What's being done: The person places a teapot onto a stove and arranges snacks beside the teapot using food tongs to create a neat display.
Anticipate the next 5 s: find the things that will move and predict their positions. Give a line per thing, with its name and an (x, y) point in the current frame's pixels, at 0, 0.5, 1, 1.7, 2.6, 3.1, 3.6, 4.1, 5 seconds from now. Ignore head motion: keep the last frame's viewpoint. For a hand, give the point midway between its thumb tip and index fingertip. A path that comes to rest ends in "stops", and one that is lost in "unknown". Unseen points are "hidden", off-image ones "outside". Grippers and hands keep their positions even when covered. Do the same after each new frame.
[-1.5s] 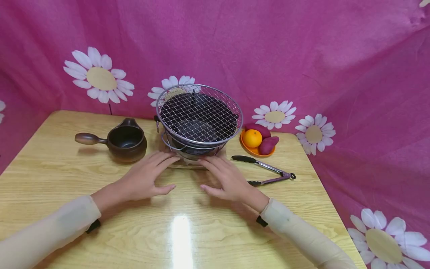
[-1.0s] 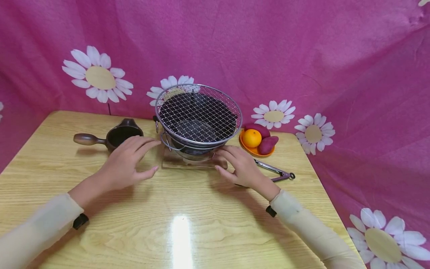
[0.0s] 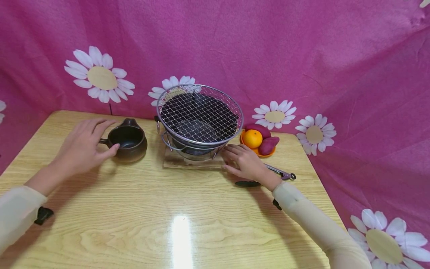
left hand: (124, 135) (116, 137) (114, 137) (113, 139) (113, 142) stops

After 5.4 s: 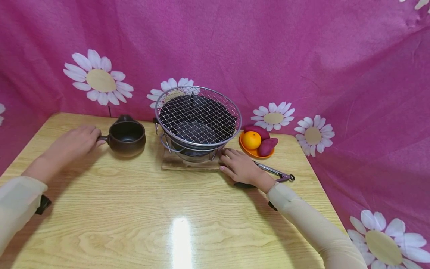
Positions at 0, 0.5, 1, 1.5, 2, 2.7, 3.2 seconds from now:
dark brown clay teapot with side handle: (126, 137) (122, 129) (120, 117) (123, 104) (128, 97) (140, 85) (150, 80)
left hand: (108, 141) (103, 134) (98, 123) (98, 112) (102, 105) (111, 94) (119, 86)

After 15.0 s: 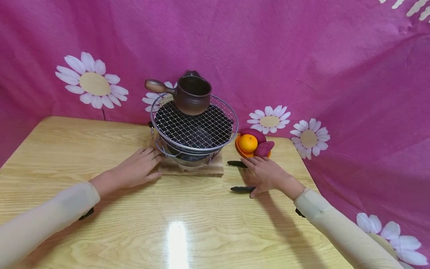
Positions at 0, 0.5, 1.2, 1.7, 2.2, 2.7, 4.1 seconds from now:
metal food tongs with black tips: (257, 178) (257, 178) (258, 177) (257, 176) (257, 174) (257, 168) (273, 143)
right hand: (247, 175) (254, 176) (257, 177) (255, 177) (252, 174) (252, 167) (269, 142)

